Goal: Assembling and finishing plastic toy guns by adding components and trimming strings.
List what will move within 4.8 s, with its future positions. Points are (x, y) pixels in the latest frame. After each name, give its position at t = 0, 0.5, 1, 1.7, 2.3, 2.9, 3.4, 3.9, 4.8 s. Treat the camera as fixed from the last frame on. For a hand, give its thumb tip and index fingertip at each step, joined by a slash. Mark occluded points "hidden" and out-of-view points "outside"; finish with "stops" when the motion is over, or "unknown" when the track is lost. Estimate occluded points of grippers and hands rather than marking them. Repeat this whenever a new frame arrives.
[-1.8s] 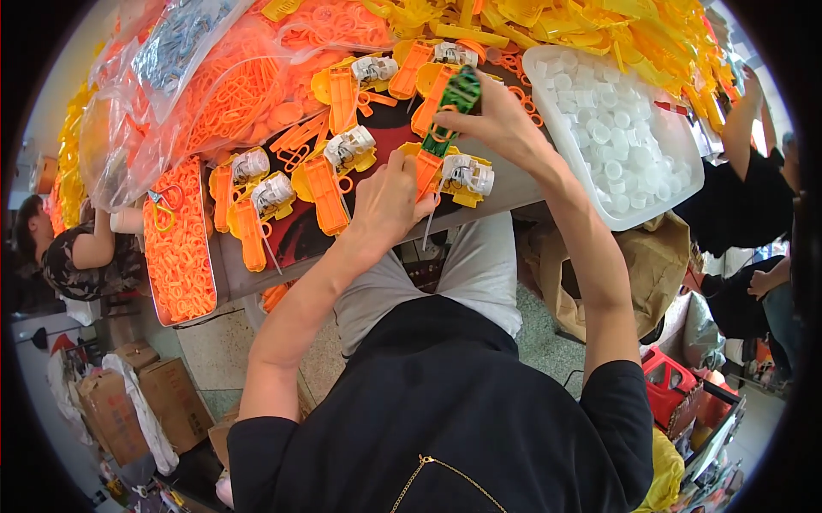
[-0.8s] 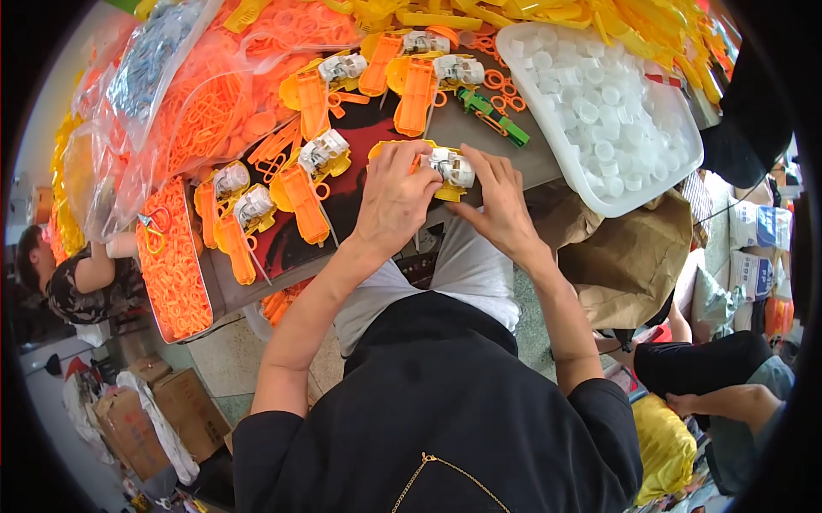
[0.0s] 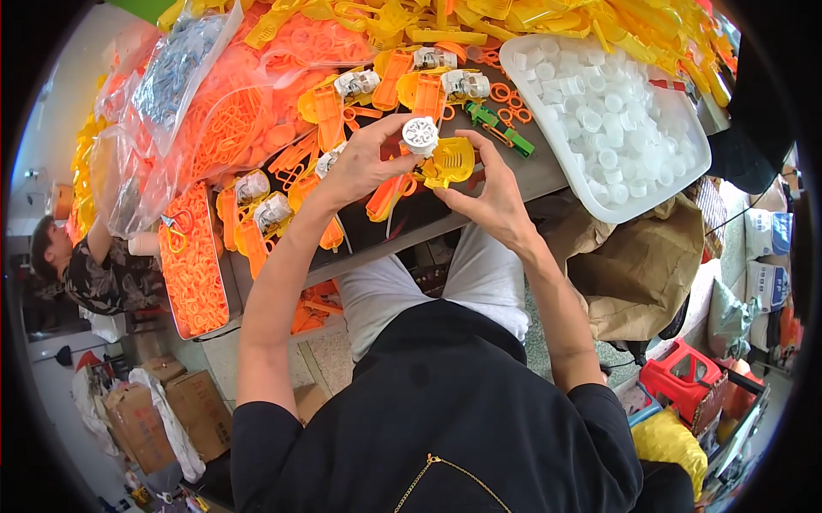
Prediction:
yellow toy gun shell: (446, 162) (436, 166) (410, 167) (406, 158) (409, 148) (410, 168) (403, 181) stops
white motor unit with orange battery holder: (419, 135) (378, 139) (232, 242) (369, 377) hidden hidden hidden hidden hidden
left hand: (418, 160)/(423, 125) (389, 151)/(368, 120) (217, 278)/(226, 210) (356, 378)/(364, 373) (327, 306)/(332, 304) (394, 378)/(388, 370) (301, 317)/(291, 309) (284, 266)/(283, 264) (290, 310)/(275, 310)
right hand: (441, 190)/(459, 134) (444, 197)/(458, 144) (447, 190)/(467, 133) (465, 156)/(478, 111) (471, 143)/(479, 105) (473, 175)/(486, 129) (474, 179)/(472, 124) (496, 164)/(496, 133) (502, 163)/(505, 140)

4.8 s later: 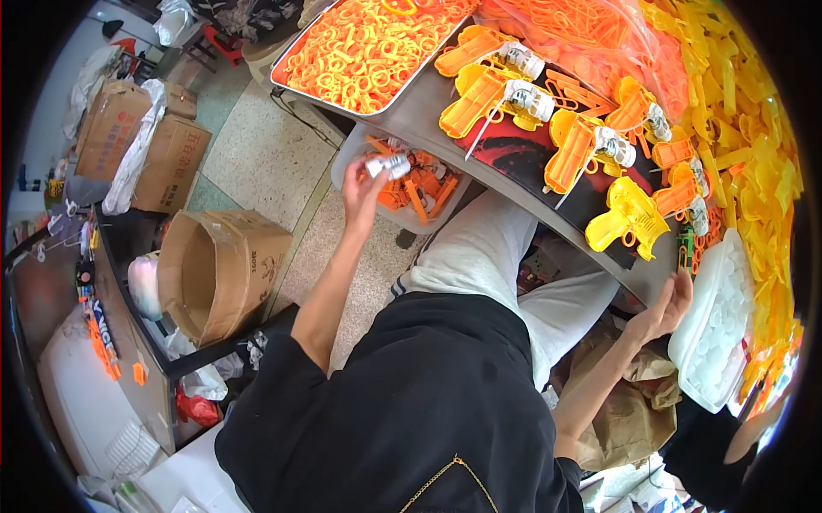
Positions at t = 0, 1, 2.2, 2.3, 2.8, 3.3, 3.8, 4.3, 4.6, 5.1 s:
yellow toy gun shell: (629, 215) (629, 215) (638, 216) (633, 215) (627, 201) stops
white motor unit with orange battery holder: (388, 167) (565, 279) (692, 353) (702, 328) (638, 266) (632, 269) (629, 268) stops
left hand: (391, 168)/(375, 153) (540, 301)/(565, 304) (612, 247)/(633, 221) (608, 245)/(628, 219) (608, 244)/(622, 217) (608, 246)/(625, 218) (609, 248)/(627, 219) stops
right hand: (669, 278)/(681, 268) (569, 263)/(563, 246) (723, 304)/(715, 304) (725, 270)/(718, 264) (643, 231)/(642, 230) (637, 229)/(646, 235) stops

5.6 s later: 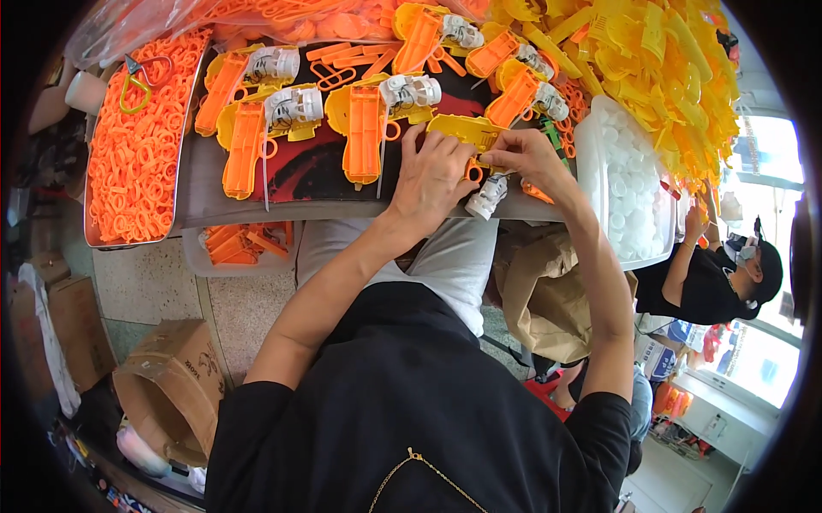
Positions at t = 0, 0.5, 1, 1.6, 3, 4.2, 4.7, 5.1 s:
yellow toy gun shell: (464, 132) (476, 138) (479, 134) (484, 138) (482, 136) (478, 129) (487, 134) (486, 134)
white motor unit with orange battery holder: (488, 196) (472, 196) (486, 194) (495, 186) (508, 166) (502, 180) (497, 182) (494, 181)
left hand: (470, 185)/(472, 153) (473, 157)/(464, 148) (493, 169)/(490, 155) (440, 126)/(442, 125) (448, 179)/(450, 135) (446, 172)/(456, 134) (460, 160)/(465, 135) (457, 162)/(465, 142)
right hand: (484, 156)/(493, 161) (545, 205)/(555, 181) (554, 200)/(572, 179) (457, 223)/(450, 211) (574, 137)/(572, 125) (500, 145)/(491, 132) (507, 154)/(496, 144) (504, 153)/(492, 148)

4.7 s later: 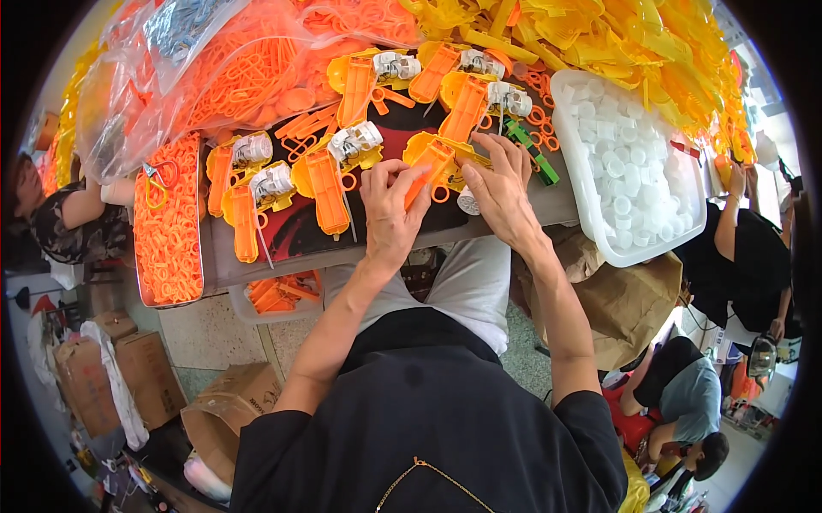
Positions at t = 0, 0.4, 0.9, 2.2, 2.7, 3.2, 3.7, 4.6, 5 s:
yellow toy gun shell: (447, 158) (447, 157) (440, 157) (455, 191) (461, 181) (460, 176) (463, 177) (459, 165) (459, 161)
white motor unit with orange battery holder: (470, 201) (468, 201) (476, 194) (455, 172) (456, 160) (455, 159) (457, 158) (446, 147) (456, 146)
left hand: (429, 190)/(424, 166) (428, 192)/(428, 172) (432, 187)/(439, 166) (446, 182)/(451, 144) (449, 180)/(452, 144) (448, 176)/(450, 142) (452, 177)/(452, 143) (427, 156)/(446, 124) (435, 158)/(458, 134)
right hand: (467, 172)/(464, 163) (465, 171)/(462, 168) (469, 215)/(464, 175) (485, 174)/(476, 153) (461, 250)/(458, 247) (457, 190)/(457, 181) (455, 190)/(456, 177) (447, 193)/(479, 132) (450, 183)/(479, 126)

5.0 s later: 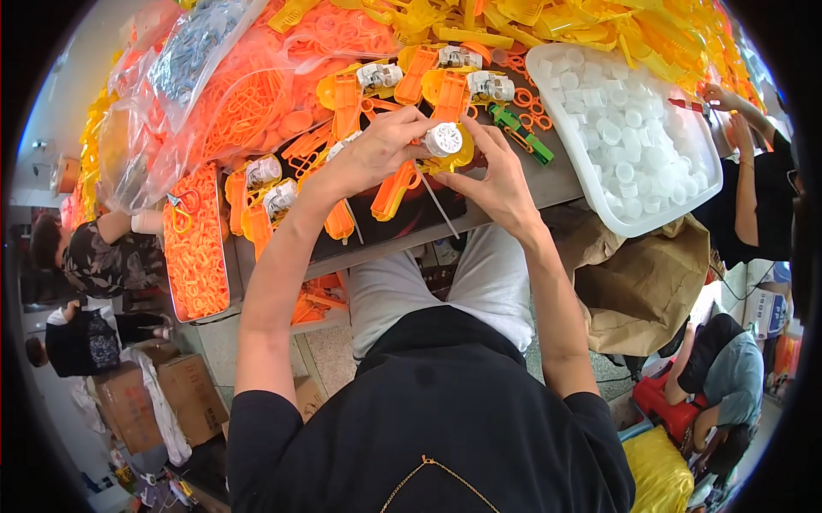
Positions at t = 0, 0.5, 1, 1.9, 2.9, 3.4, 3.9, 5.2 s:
green battery tester: (520, 133) (520, 133) (520, 133) (520, 133) (520, 133) (531, 113) (439, 115) hidden
yellow toy gun shell: (448, 154) (445, 153) (437, 154) (425, 178) (422, 169) (418, 170) (418, 171) (428, 154)
white motor unit with orange battery holder: (443, 140) (440, 136) (441, 141) (437, 166) (453, 173) (447, 172) (451, 171) (457, 149)
left hand: (425, 155)/(443, 128) (423, 154)/(435, 125) (420, 155)/(434, 129) (415, 159)/(411, 152) (433, 198)/(441, 172) (417, 206)/(393, 165) (421, 201)/(396, 180) (439, 178)/(407, 157)
right hand: (442, 176)/(462, 117) (435, 176)/(457, 119) (434, 176)/(455, 120) (449, 207)/(452, 158) (499, 151)/(512, 118) (521, 119)/(520, 100) (422, 123)/(433, 110) (525, 119)/(530, 86)

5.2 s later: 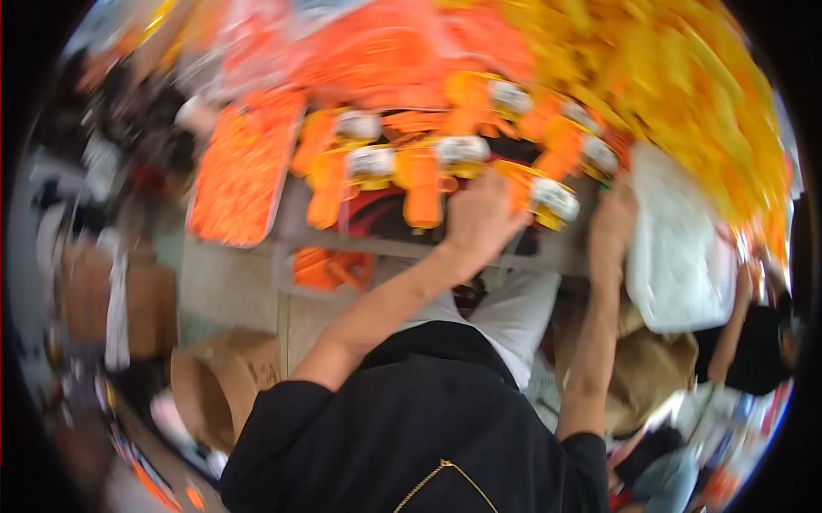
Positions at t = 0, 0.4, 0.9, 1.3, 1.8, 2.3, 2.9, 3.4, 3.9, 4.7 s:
red and yellow handled scissors: (249, 122) (249, 122) (245, 121) (280, 232) (531, 323) (490, 311) (466, 315) (418, 324) (195, 186) (248, 140)
left hand: (525, 217)/(507, 185) (261, 141)/(253, 137) (231, 125)/(225, 131) (246, 233)/(254, 233) (482, 280)/(484, 269) (478, 252)/(476, 245) (477, 257)/(472, 254) (377, 337)/(376, 302) (195, 176)/(185, 168) (463, 161)/(476, 147)
right hand: (607, 198)/(624, 174) (611, 255)/(612, 241) (576, 255)/(574, 240) (453, 294)/(445, 281) (511, 335)/(509, 308) (490, 306)/(468, 310) (468, 304)/(446, 319) (420, 325)/(423, 318) (428, 284)/(421, 270) (598, 236)/(624, 216)

